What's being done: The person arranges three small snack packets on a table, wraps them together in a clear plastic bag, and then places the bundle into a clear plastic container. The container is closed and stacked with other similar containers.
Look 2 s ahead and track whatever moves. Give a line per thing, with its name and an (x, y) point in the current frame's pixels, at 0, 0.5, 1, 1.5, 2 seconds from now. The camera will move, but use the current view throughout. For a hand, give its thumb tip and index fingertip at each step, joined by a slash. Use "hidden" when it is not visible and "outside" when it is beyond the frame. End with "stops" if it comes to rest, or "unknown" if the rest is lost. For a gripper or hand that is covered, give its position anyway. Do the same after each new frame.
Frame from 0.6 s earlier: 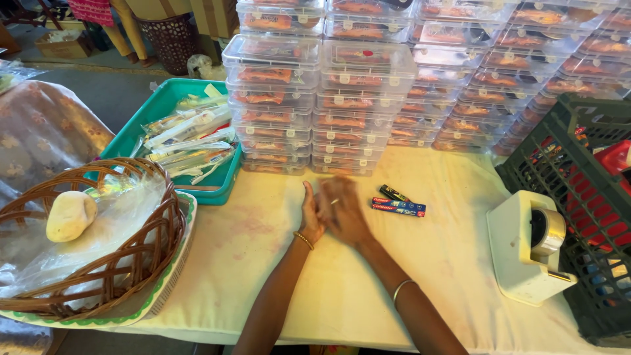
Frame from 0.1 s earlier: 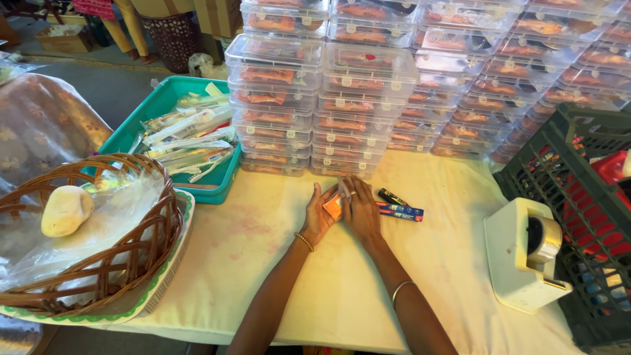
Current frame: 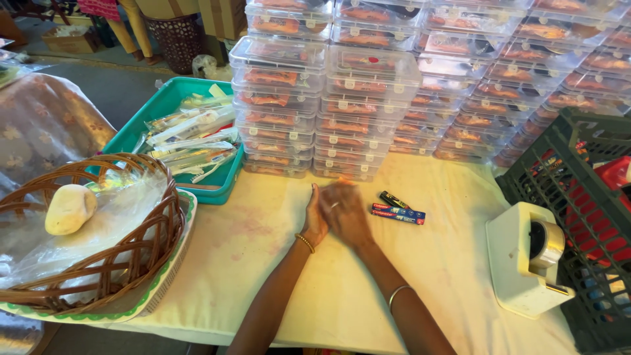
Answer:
left hand: (312, 184)/(338, 184) (316, 185)/(342, 186) (310, 185)/(336, 185) (335, 191)/(349, 196) (331, 194)/(338, 207)
right hand: (329, 207)/(326, 188) (333, 206)/(335, 181) (332, 208)/(328, 189) (345, 195)/(344, 186) (337, 204)/(339, 187)

